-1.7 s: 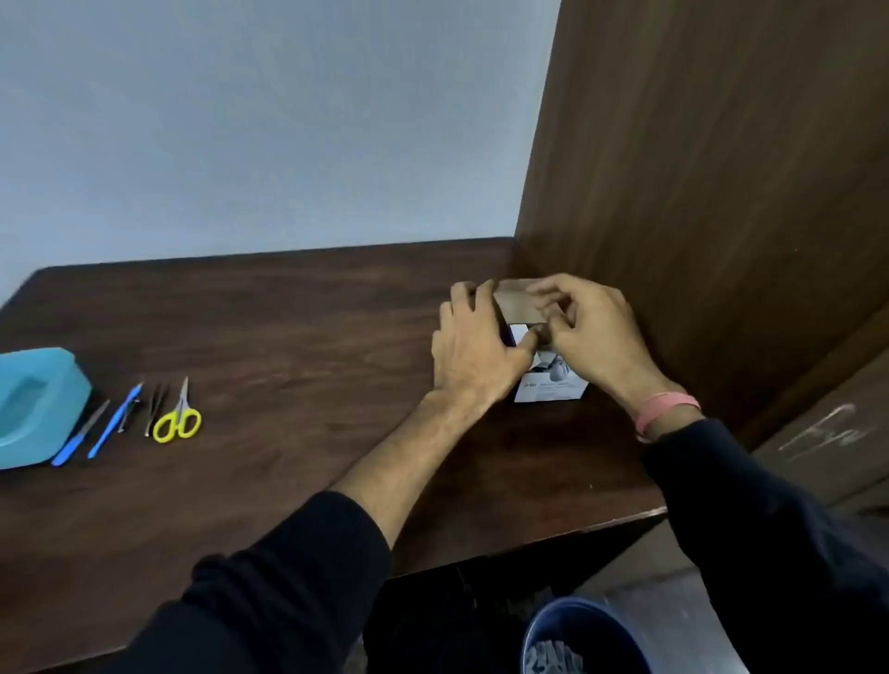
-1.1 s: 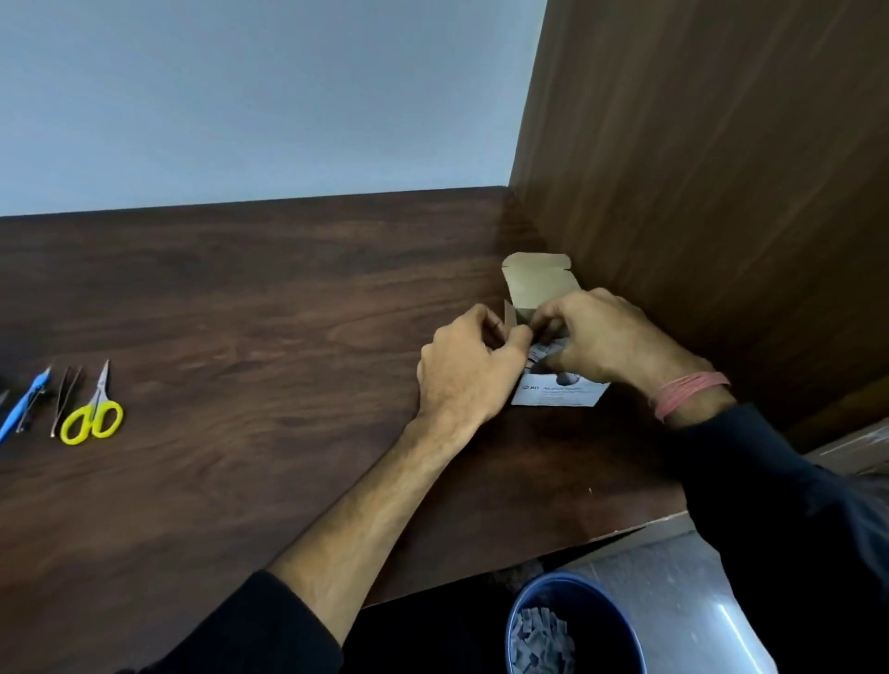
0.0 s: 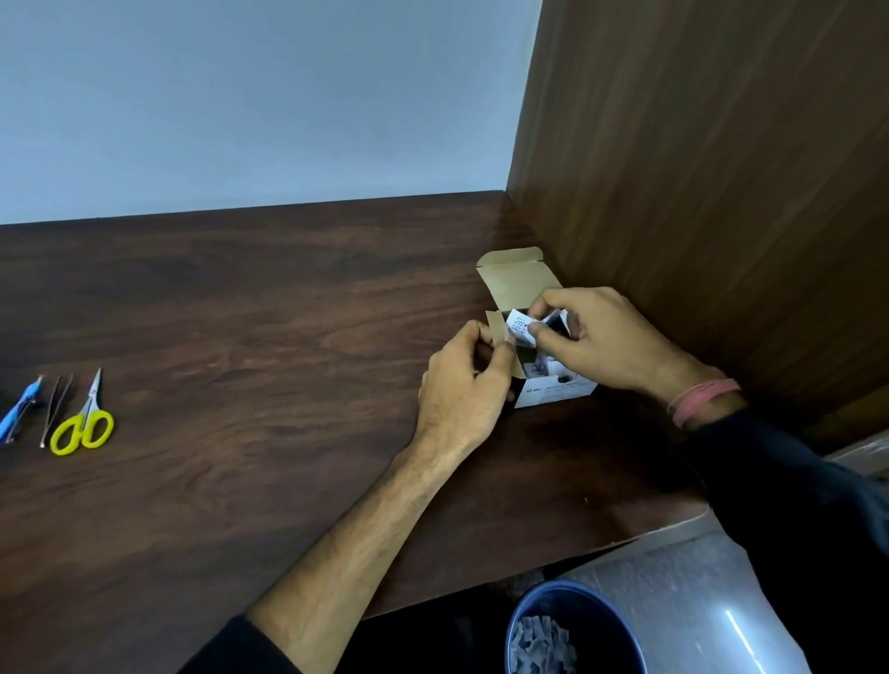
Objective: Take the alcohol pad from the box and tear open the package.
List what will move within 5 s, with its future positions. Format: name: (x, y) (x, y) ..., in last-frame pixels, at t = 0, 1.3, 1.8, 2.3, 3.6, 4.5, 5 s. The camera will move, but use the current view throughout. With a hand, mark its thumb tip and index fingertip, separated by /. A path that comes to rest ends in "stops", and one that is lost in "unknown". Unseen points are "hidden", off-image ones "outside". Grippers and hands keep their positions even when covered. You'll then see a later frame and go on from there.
small white printed sachet: (526, 328) (539, 313) (536, 312) (530, 280) (282, 274) stops
left hand: (511, 334)/(510, 350) (544, 316)/(526, 319) (534, 313)/(520, 315) (522, 285)/(530, 291) (269, 279)/(273, 276) stops
right hand: (537, 328)/(535, 333) (546, 339)/(550, 315) (544, 353)/(558, 351) (545, 295)/(535, 296) (299, 284)/(290, 270) (303, 280)/(298, 269) (304, 283)/(302, 271)

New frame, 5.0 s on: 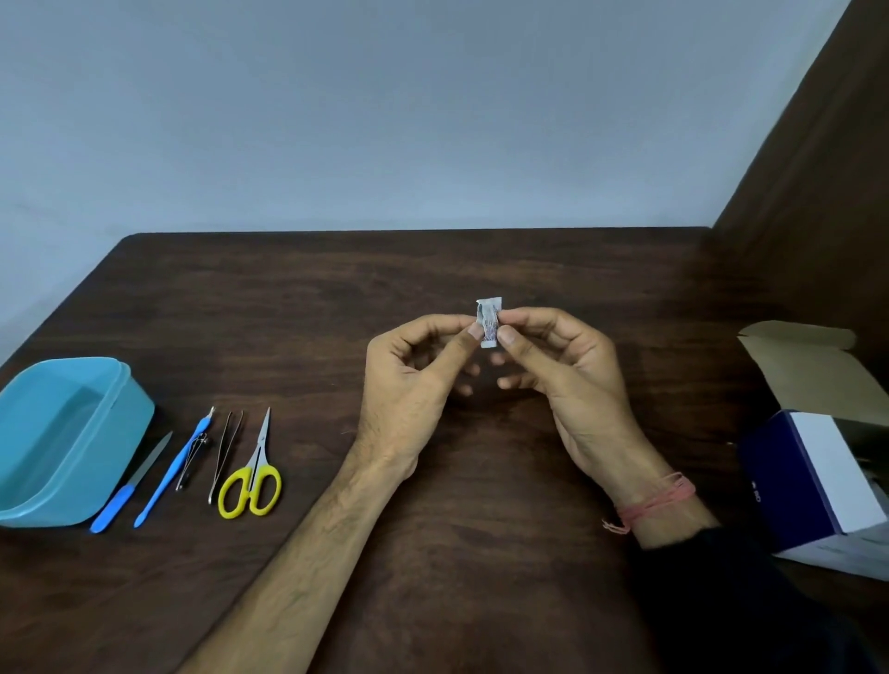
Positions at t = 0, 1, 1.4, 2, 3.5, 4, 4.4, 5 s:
small white printed sachet: (489, 321) (494, 331) (493, 331) (501, 328) (583, 382) (581, 384) (590, 382) (590, 382)
white alcohol pad: hidden hidden hidden (476, 332) (507, 353) (509, 353) (509, 356) (511, 361)
left hand: (470, 333)/(478, 327) (469, 341)/(469, 328) (480, 339)/(475, 330) (485, 340)/(471, 337) (492, 352)/(486, 335) (494, 353)/(489, 340) (495, 354)/(491, 345) (496, 361)/(495, 351)
right hand: (507, 339)/(502, 322) (512, 335)/(511, 327) (511, 334)/(506, 328) (515, 331)/(514, 323) (577, 369)/(564, 362) (574, 375)/(577, 370) (584, 339)/(588, 336) (509, 369)/(510, 356)

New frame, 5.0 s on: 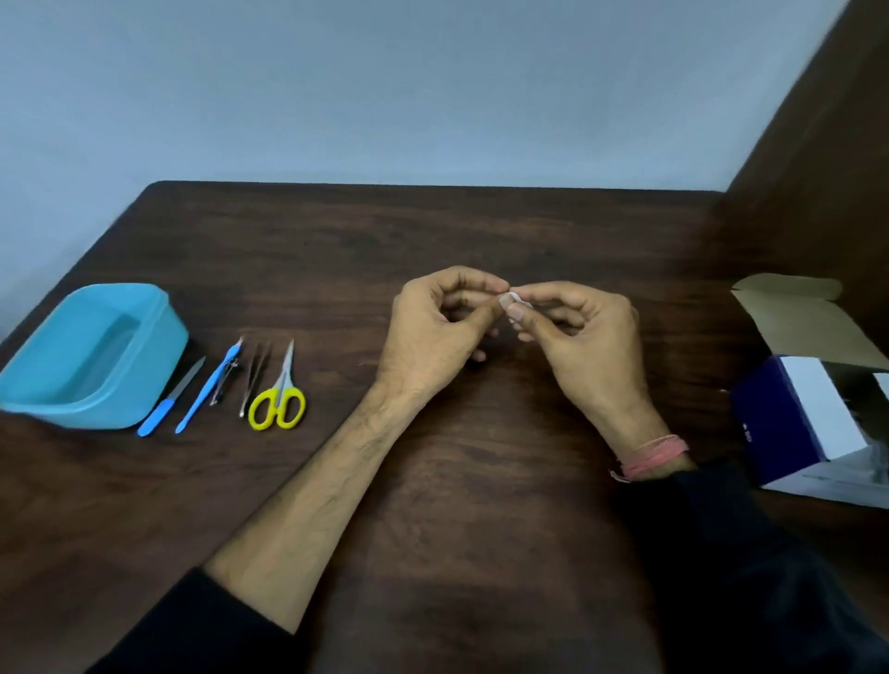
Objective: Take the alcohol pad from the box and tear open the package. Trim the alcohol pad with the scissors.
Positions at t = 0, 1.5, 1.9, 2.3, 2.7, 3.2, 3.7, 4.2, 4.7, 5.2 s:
white alcohol pad: (513, 302) (410, 366) (413, 371) (418, 366) (418, 364) (458, 337) (466, 323) (470, 305) (467, 306) (472, 300)
yellow-handled scissors: (282, 388) (385, 400) (403, 405) (420, 409) (427, 416) (440, 346) (446, 306) (451, 328) stops
left hand: (499, 302)/(498, 293) (408, 395)/(364, 386) (412, 416)/(374, 396) (414, 397)/(397, 396) (448, 432)/(409, 410) (456, 378)/(439, 358) (448, 307)/(450, 311) (447, 320)/(452, 323) stops
right hand: (511, 309)/(512, 297) (414, 367)/(413, 361) (417, 371)/(417, 368) (422, 367)/(420, 363) (422, 363)/(421, 359) (458, 341)/(459, 335) (469, 328)/(470, 319) (473, 308)/(477, 302) (468, 315)/(482, 314) (475, 308)/(486, 309)

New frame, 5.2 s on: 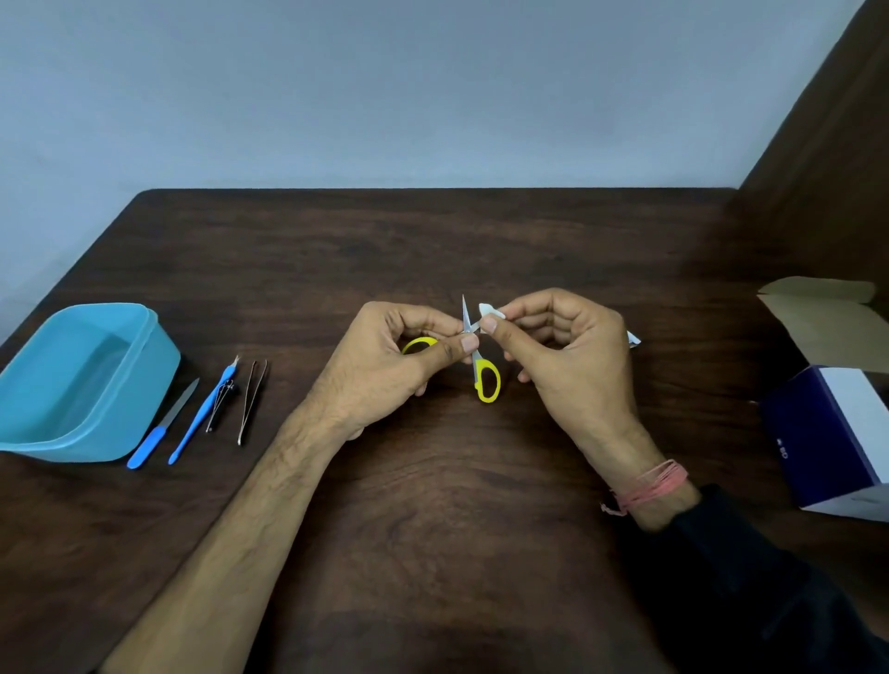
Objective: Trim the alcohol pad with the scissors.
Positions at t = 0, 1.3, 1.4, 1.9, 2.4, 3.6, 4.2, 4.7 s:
white alcohol pad: (490, 313) (486, 319) (483, 321) (472, 332) (476, 329) (475, 332) (475, 328) (498, 304)
right hand: (494, 321)/(505, 322) (496, 322)/(505, 320) (492, 324)/(502, 322) (486, 331)/(491, 329) (487, 330)/(493, 328) (488, 333)/(494, 330) (486, 333)/(495, 330) (505, 314)/(515, 307)

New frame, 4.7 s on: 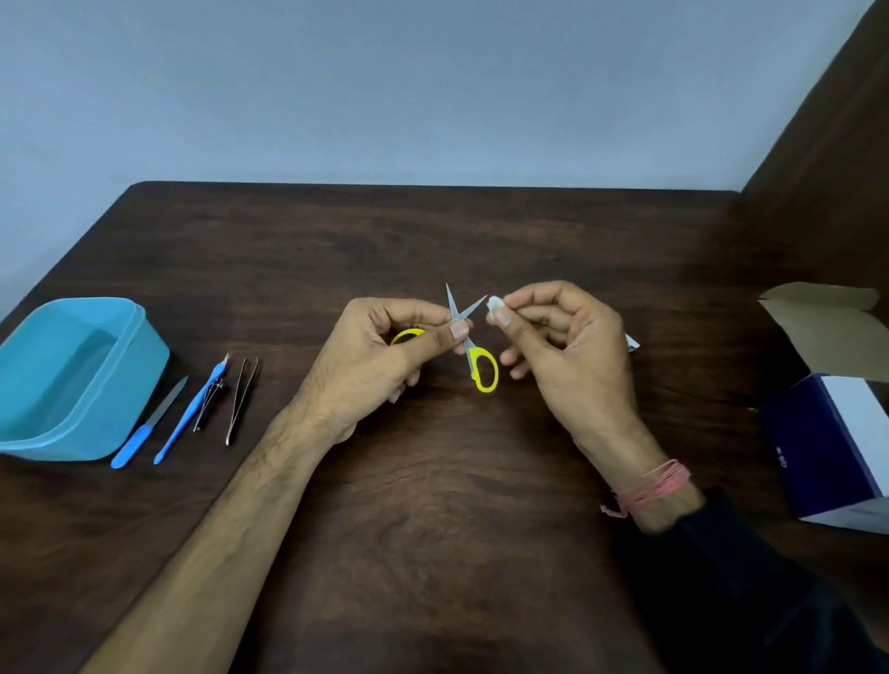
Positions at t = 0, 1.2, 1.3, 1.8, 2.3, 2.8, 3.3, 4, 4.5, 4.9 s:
white alcohol pad: (496, 304) (488, 322) (490, 316) (483, 316) (489, 314) (466, 330) (476, 324) stops
yellow-handled scissors: (461, 332) (466, 348) (464, 345) (460, 336) (463, 343) (468, 347) stops
left hand: (456, 324)/(459, 330) (457, 341)/(460, 351) (456, 340)/(461, 350) (452, 335)/(459, 342) (458, 338)/(460, 347) (465, 341)/(465, 356) (468, 339)/(463, 356) stops
right hand: (503, 314)/(513, 308) (491, 329)/(486, 334) (495, 322)/(491, 329) (491, 325)/(503, 319) (493, 320)/(504, 323) (481, 332)/(485, 329) (491, 323)/(494, 324) (488, 328)/(492, 326) stops

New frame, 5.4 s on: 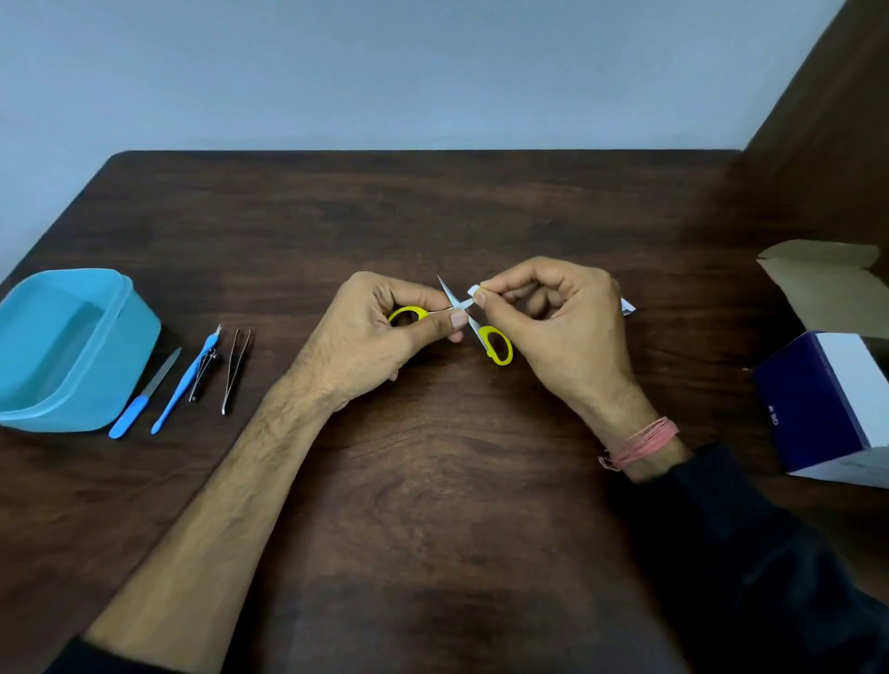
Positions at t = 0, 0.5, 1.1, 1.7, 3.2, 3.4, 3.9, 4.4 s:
white alcohol pad: (475, 292) (493, 277) (496, 270) (503, 265) (482, 272) (466, 288) (478, 281) (483, 281)
yellow-handled scissors: (463, 314) (462, 312) (453, 286) (452, 282) (438, 281) (439, 283) (442, 290) (445, 293)
left hand: (467, 306)/(458, 328) (466, 307)/(460, 327) (441, 284)/(452, 292) (449, 291)/(446, 277) (442, 288)/(429, 271) (445, 286)/(430, 269) (451, 296)/(436, 281) (453, 299)/(436, 288)
right hand: (482, 295)/(487, 292) (501, 279)/(508, 283) (507, 270)/(514, 275) (512, 267)/(517, 268) (498, 285)/(502, 285) (481, 296)/(486, 291) (492, 288)/(497, 286) (492, 290)/(500, 290)

